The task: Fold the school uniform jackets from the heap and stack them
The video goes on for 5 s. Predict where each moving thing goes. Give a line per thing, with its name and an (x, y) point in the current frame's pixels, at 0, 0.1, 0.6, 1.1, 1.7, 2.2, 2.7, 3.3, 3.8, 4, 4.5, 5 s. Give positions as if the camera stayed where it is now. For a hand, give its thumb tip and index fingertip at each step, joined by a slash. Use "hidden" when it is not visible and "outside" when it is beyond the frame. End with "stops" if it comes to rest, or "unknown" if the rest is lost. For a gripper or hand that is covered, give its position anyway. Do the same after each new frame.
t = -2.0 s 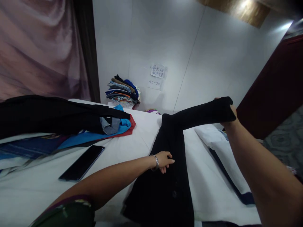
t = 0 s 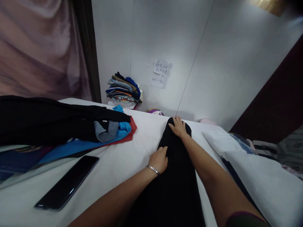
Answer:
black jacket: (174, 172) (174, 172) (170, 178) (174, 186) (131, 184) (132, 177) (151, 173) (152, 175) (153, 176) (160, 175) (161, 175) (164, 176)
left hand: (166, 158)/(168, 148) (165, 159)/(167, 150) (164, 164)/(158, 152) (165, 188)/(165, 182) (106, 183)/(120, 171) (112, 172)/(124, 163) (131, 154)/(140, 147) (147, 170)/(154, 160) (148, 172)/(155, 161) (149, 173)/(155, 161) (141, 179)/(136, 162) (122, 173)/(118, 160)
right hand: (171, 126)/(174, 121) (169, 132)/(172, 128) (183, 139)/(184, 134) (191, 154)/(192, 153) (186, 156)/(182, 159) (200, 145)/(200, 143) (231, 175)/(237, 164) (196, 157)/(196, 151) (193, 156)/(192, 152) (194, 163)/(190, 157) stops

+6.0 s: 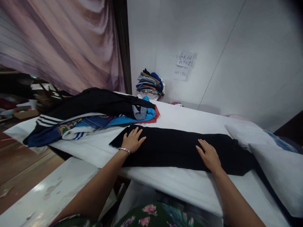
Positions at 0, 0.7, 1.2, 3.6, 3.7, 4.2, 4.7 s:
black jacket: (176, 149) (179, 149) (181, 151) (162, 144) (165, 145) (177, 148) (176, 150)
left hand: (145, 137)/(142, 130) (145, 137)/(142, 130) (127, 136)/(125, 136) unknown
right hand: (197, 148)/(197, 140) (199, 147)/(198, 141) (198, 149)/(198, 142) (207, 137)/(209, 131) (201, 140)/(201, 135) (196, 140)/(195, 133) unknown

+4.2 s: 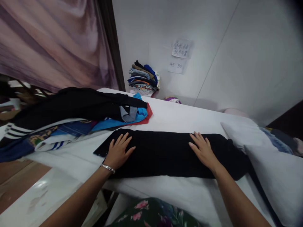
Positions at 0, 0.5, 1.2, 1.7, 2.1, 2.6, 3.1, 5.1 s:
black jacket: (168, 154) (168, 155) (167, 154) (166, 154) (173, 156) (175, 157) (175, 157) (151, 149)
left hand: (133, 147)/(132, 137) (126, 135)/(120, 129) (139, 130)/(134, 130) (145, 141)/(146, 132) (131, 142)/(130, 134) (108, 159)/(103, 158) (110, 157)/(105, 163) unknown

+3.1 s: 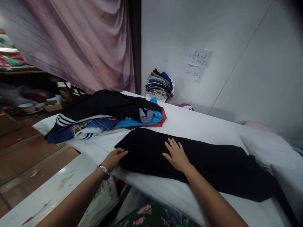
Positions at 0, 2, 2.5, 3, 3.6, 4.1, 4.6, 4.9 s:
black jacket: (189, 162) (166, 150) (202, 147) (223, 157) (220, 160) (219, 164) (217, 163) (220, 166)
right hand: (164, 152)/(165, 141) (164, 154)/(164, 139) (189, 146)/(191, 143) (230, 158)/(228, 148) (265, 206)/(253, 194) (238, 158)/(243, 151) (261, 173)/(270, 166) (273, 176)/(284, 169)

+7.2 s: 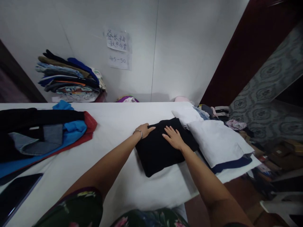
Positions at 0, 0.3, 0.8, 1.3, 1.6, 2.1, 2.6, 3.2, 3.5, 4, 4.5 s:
black jacket: (162, 146) (161, 144) (164, 142) (165, 141) (165, 141) (164, 143) (164, 144) (163, 147) (159, 146) (159, 145) (158, 144)
left hand: (156, 126)/(150, 127) (151, 122)/(148, 129) (152, 120)/(151, 125) (152, 117)/(150, 123) (153, 115)/(150, 122) (150, 122)/(149, 127) (156, 123)/(154, 125) (169, 135)/(166, 127) (169, 136)/(165, 130) (141, 134)/(133, 129) (139, 135)/(143, 138)
right hand: (163, 134)/(163, 128) (181, 130)/(176, 129) (166, 157)/(165, 163) (171, 155)/(171, 159) (169, 154)/(169, 156) (168, 154)/(167, 159) (177, 150)/(178, 154) (165, 135)/(164, 122) (166, 128)/(168, 123) (168, 127)/(169, 122) (173, 127)/(175, 124)

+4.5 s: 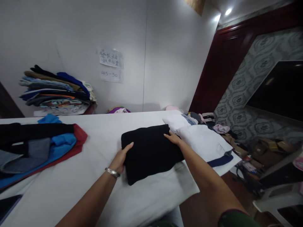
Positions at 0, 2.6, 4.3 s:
black jacket: (151, 151) (132, 160) (137, 152)
left hand: (132, 143)/(136, 146) (122, 155)/(129, 147) unknown
right hand: (164, 134)/(166, 132) (174, 154)/(168, 151) (169, 144)/(169, 141)

